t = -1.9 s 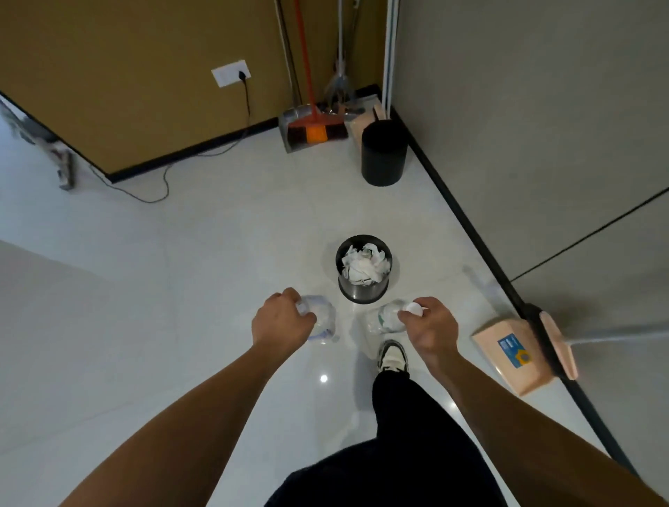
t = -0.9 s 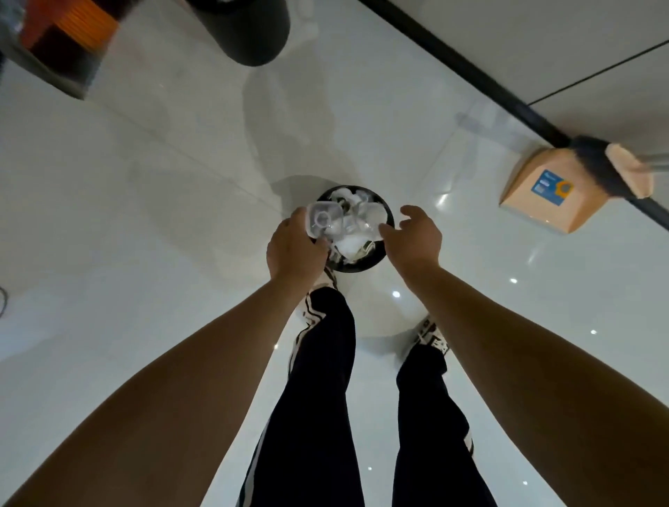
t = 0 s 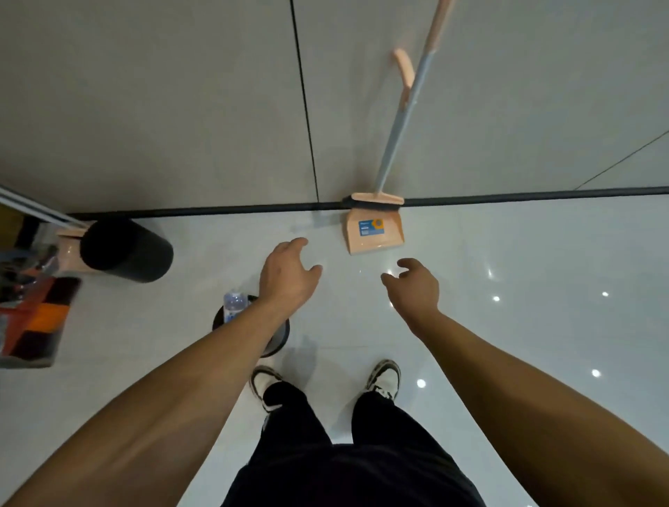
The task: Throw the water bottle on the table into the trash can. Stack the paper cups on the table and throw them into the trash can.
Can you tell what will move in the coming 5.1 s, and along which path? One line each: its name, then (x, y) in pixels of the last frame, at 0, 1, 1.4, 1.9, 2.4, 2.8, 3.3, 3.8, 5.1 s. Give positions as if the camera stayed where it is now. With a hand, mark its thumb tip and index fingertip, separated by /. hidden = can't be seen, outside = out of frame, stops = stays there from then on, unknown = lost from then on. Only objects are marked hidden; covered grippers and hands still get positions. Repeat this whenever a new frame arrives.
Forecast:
small clear bottle with white cap: hidden (272, 236) (272, 236) (272, 236) (283, 244) (276, 261) (257, 317) (243, 308) hidden
left hand: (319, 263)/(304, 239) (172, 310)/(158, 308) (180, 289)/(170, 296) (244, 247)/(235, 253) (262, 258)/(255, 263) (259, 282)/(253, 287) (261, 331)/(248, 341) (233, 340)/(220, 342) unknown
right hand: (386, 272)/(400, 260) (234, 275)/(243, 260) (225, 243)/(228, 236) (253, 229)/(250, 220) (271, 244)/(265, 234) (257, 273)/(250, 256) (261, 323)/(245, 310) (260, 291)/(244, 280) unknown

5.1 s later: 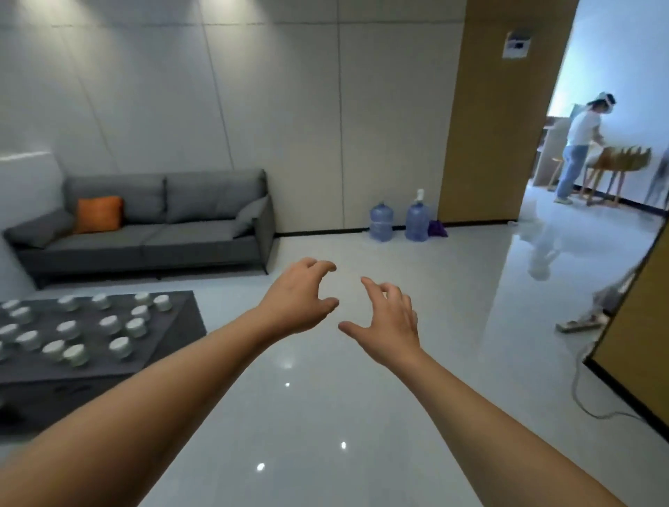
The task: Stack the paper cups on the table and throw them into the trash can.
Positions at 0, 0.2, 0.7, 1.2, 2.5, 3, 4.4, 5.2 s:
paper cup stack: (75, 355) (75, 355) (75, 355) (75, 355) (74, 357) (54, 335) (72, 329) (135, 308)
blue and white paper cup: (121, 347) (121, 347) (121, 347) (121, 347) (115, 351) (129, 328) (133, 314) (153, 310)
left hand: (337, 298)/(334, 262) (191, 308)/(185, 277) outside outside (70, 358)/(81, 347) (55, 332)/(55, 330) (74, 327)/(73, 322) (134, 308)/(137, 303)
right hand: (338, 317)/(364, 274) (201, 321)/(225, 277) (15, 364)/(38, 323) outside (102, 353)/(112, 343) (118, 328)/(130, 319) (123, 313)/(135, 304) (146, 311)/(153, 302)

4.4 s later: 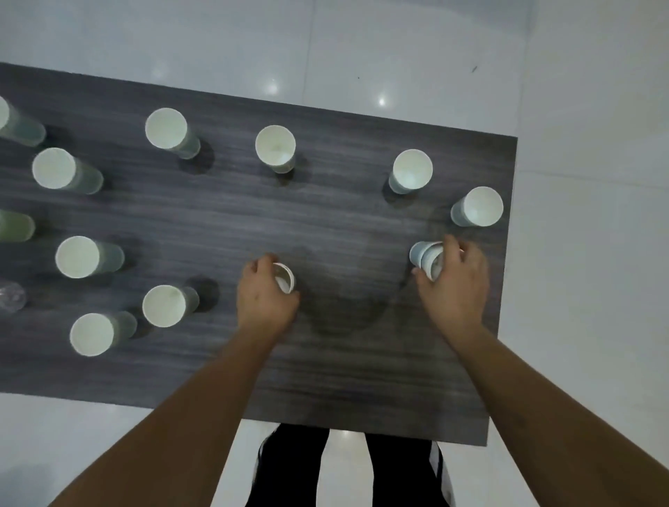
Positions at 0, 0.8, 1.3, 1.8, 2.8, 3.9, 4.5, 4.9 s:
paper cup stack: (280, 278) (419, 210) (198, 214) (161, 281) (125, 318) outside (31, 221) (34, 276)
blue and white paper cup: (432, 259) (465, 227) (267, 121) (185, 214) (54, 249) (44, 190) (151, 139) (16, 221)
left hand: (296, 292)/(273, 258) (421, 228)/(417, 202) (216, 228)/(192, 198) (182, 301)/(165, 266) (146, 329)/(136, 305) outside (54, 228)/(38, 207) (62, 295)/(35, 265)
right hand: (420, 270)/(447, 240) (454, 243)/(468, 208) (263, 141)/(274, 96) (177, 232)/(186, 193) (47, 266)/(61, 216) (59, 208)/(48, 175) (149, 156)/(153, 124) (5, 237)/(26, 192)

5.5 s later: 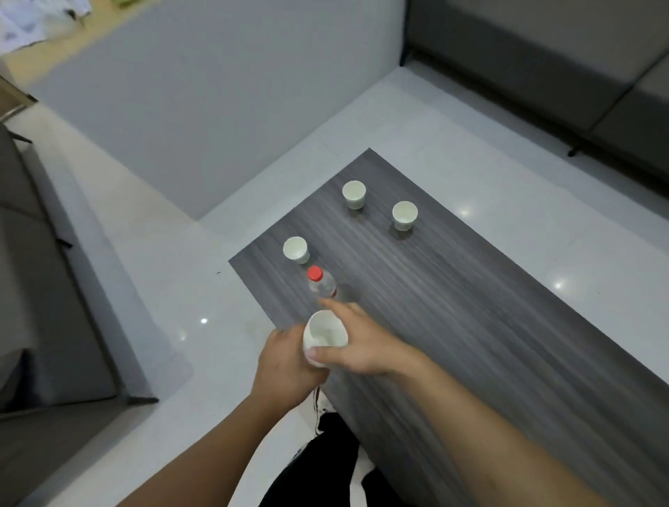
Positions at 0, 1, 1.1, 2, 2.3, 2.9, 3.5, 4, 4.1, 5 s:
water bottle with red cap: (322, 282) (322, 282) (322, 282) (322, 282) (322, 282) (322, 282) (306, 261) outside hidden hidden
paper cup stack: (324, 337) (282, 196) (294, 193) (326, 213) (314, 215) (280, 235) (225, 223) outside hidden hidden
blue and white paper cup: (296, 250) (354, 177) (353, 189) (396, 217) (333, 185) hidden hidden hidden hidden hidden
left hand: (321, 368)/(316, 346) (288, 213)/(278, 192) (299, 209)/(291, 189) (326, 230)/(323, 208) (311, 228)/(310, 211) (277, 256)/(270, 237) (228, 255)/(222, 216) outside unknown
right hand: (309, 353)/(320, 297) (344, 179)/(360, 170) (345, 188)/(360, 179) (386, 223)/(401, 212) (329, 190)/(339, 176) (265, 255)/(291, 206) (281, 263)/(304, 241) outside unknown

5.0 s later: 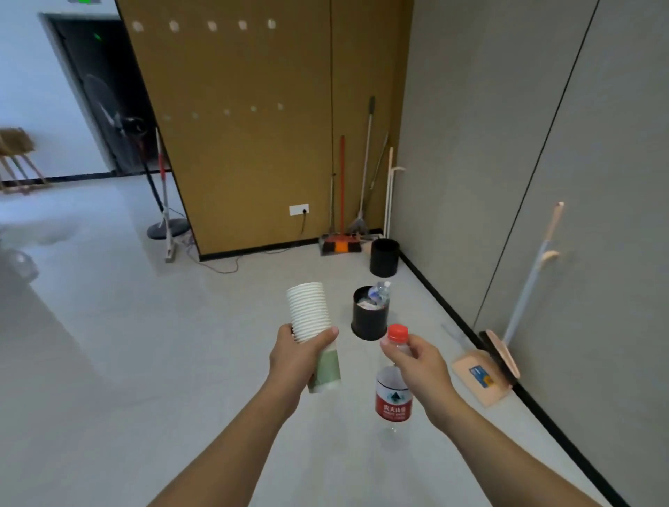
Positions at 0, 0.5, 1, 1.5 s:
water bottle with red cap: (394, 385) (374, 313) (375, 270) (377, 279)
paper cup stack: (314, 335) (325, 274) (336, 236) (361, 255)
left hand: (336, 328)/(310, 323) (339, 272)/(325, 270) (344, 239)/(334, 235) (365, 258)/(360, 256)
right hand: (381, 337)/(385, 340) (376, 280)/(380, 287) (380, 253)/(384, 257) (381, 267)/(385, 271)

